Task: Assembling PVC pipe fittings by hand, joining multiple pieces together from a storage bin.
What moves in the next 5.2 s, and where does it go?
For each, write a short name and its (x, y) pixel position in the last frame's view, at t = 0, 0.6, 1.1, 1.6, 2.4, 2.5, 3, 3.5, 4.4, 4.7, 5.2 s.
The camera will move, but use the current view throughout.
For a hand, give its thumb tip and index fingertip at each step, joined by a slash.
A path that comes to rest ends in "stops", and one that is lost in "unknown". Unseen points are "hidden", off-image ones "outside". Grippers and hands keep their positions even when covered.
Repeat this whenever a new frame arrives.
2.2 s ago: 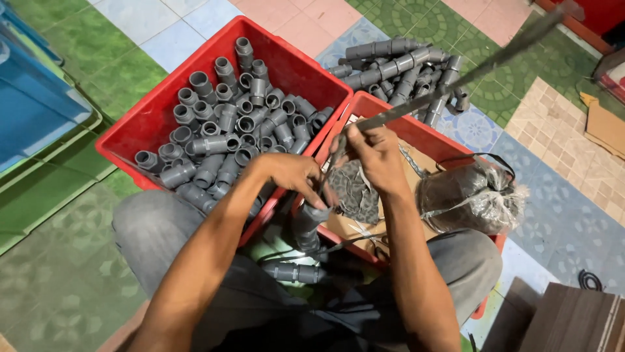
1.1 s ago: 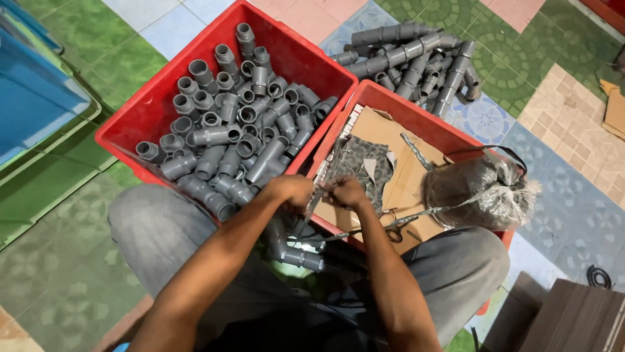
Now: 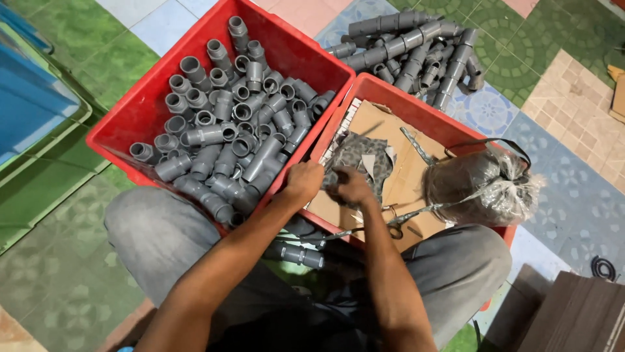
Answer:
long grey strap: (327, 188) (344, 154) (311, 161) (251, 141) (320, 168) (316, 172) (326, 164) (352, 173) (363, 139) (355, 158) (360, 156)
string of grey PVC fittings: (293, 244) (301, 242) (291, 229) (289, 223) (289, 221) (289, 222) (291, 225) stops
grey PVC fitting: hidden hidden hidden hidden (283, 131) (290, 132) (304, 150) (309, 162) (306, 155) (302, 147) (309, 149)
grey patterned cloth piece: (359, 166) (371, 173) (354, 163) stops
left hand: (315, 175)/(316, 178) (316, 179)/(317, 185) (302, 153)/(303, 156) (240, 149)/(241, 150) (288, 142)/(285, 119) (293, 146)/(291, 121) (305, 164)/(307, 142) (312, 180)/(313, 152) (305, 172)/(309, 145) (300, 161)/(307, 136) (305, 158)/(314, 137)
right hand: (329, 188)/(331, 168) (366, 156)/(368, 147) (311, 148)/(316, 143) (257, 147)/(245, 132) (324, 131)/(327, 146) (301, 154)/(323, 172) (341, 140)/(333, 144) (362, 140)/(360, 140) (366, 145)/(366, 140) (366, 164)/(362, 161) (370, 160)/(367, 159)

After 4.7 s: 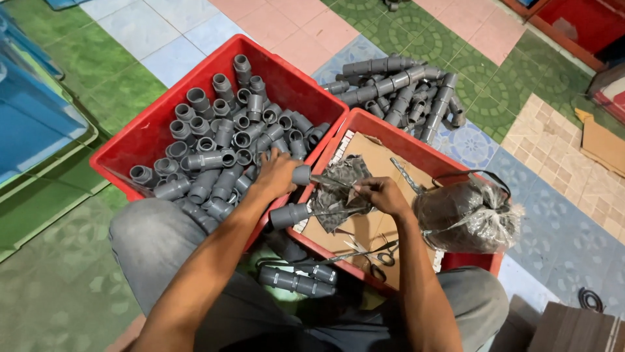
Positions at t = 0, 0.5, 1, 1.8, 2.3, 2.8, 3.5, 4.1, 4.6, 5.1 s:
long grey strap: (347, 186) (351, 184) (350, 191) (349, 223) (341, 227) (334, 184) (339, 180) (325, 210) (350, 167) (379, 167)
string of grey PVC fittings: (288, 249) (288, 250) (293, 253) (290, 258) (289, 257) (290, 261) (290, 264) (297, 275) (295, 272) (316, 274)
grey PVC fitting: (297, 175) (303, 177) (302, 172) (329, 193) (335, 198) (321, 204) hidden hidden hidden hidden
left hand: (295, 188)/(302, 165) (299, 185)/(308, 165) (302, 185)/(307, 159) (322, 215)/(334, 177) (318, 188)/(315, 195) (334, 188)/(334, 164) (339, 195)/(332, 217) (333, 209)/(331, 228) (334, 195)/(326, 216) (342, 232)/(332, 251)
right hand: (356, 191)/(353, 188) (360, 187)/(358, 186) (359, 195)/(353, 191) (326, 205)/(339, 198) (340, 213)/(341, 203) (332, 197)/(345, 216) (352, 248)/(346, 245) (361, 181)/(375, 164) (302, 243)/(311, 252) (372, 181)/(357, 192)

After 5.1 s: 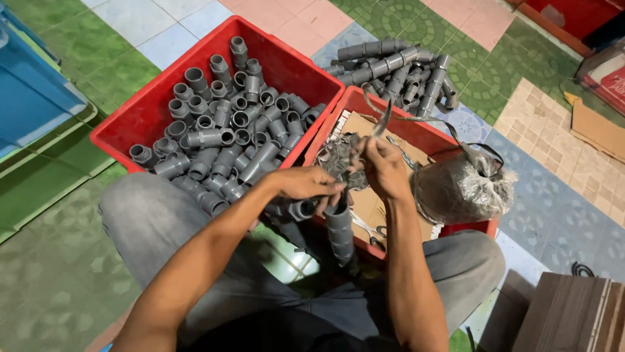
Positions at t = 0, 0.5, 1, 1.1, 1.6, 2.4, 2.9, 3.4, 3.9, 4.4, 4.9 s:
long grey strap: (376, 122) (364, 176) (360, 195) (356, 197) (338, 195) (355, 165) (344, 165) (330, 184) (332, 169) (334, 180) (327, 198)
string of grey PVC fittings: (317, 230) (315, 231) (315, 242) (309, 239) (311, 241) (284, 238) (289, 239) stops
left hand: (342, 188)/(332, 208) (350, 200)/(334, 217) (335, 183)/(322, 204) (329, 175)/(316, 196) (312, 177)/(297, 193) (310, 173)/(299, 193) (312, 172)/(306, 189) (310, 160)/(313, 173) (318, 175)/(316, 191) (305, 200)/(307, 205) (297, 174)/(301, 183)
right hand: (369, 137)/(355, 150) (330, 199)/(327, 220) (317, 203)/(314, 211) (315, 204)/(314, 210) (308, 213)/(316, 213) (287, 231)/(284, 217) (294, 201)/(291, 203) (334, 175)/(332, 181) (336, 169)/(336, 172) (323, 190)/(321, 189) (319, 197)/(325, 210)

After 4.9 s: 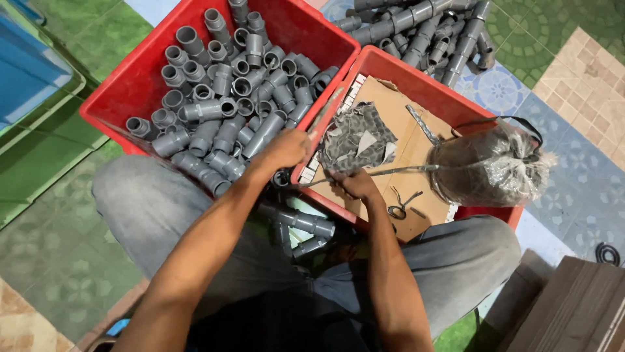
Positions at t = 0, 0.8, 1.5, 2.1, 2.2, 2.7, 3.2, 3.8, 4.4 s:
long grey strap: (337, 176) (338, 181) (384, 123) (350, 177) (343, 200) (339, 225) (334, 205) (337, 176) (313, 162)
string of grey PVC fittings: (298, 221) (289, 224) (306, 212) (307, 211) (303, 213) (303, 216) (305, 222) (302, 227) (292, 223)
grey patterned cloth piece: (357, 140) (357, 140) (357, 140) (357, 140) (361, 141) (413, 124) (362, 135) stops
left hand: (304, 150)/(309, 160) (311, 171)/(303, 189) (348, 175)/(339, 173) (335, 177)/(324, 176) (328, 176)/(321, 175) (330, 184)/(324, 173) (337, 177)/(328, 175) (330, 160)/(328, 158) (315, 122)/(313, 136)
right hand: (329, 174)/(334, 187) (285, 196)/(291, 194) (345, 138)/(346, 157) (349, 174)/(351, 162) (361, 174)/(361, 171) (403, 154)/(410, 145) (349, 173)/(355, 162) (347, 163)/(349, 153) (327, 148)/(324, 146)

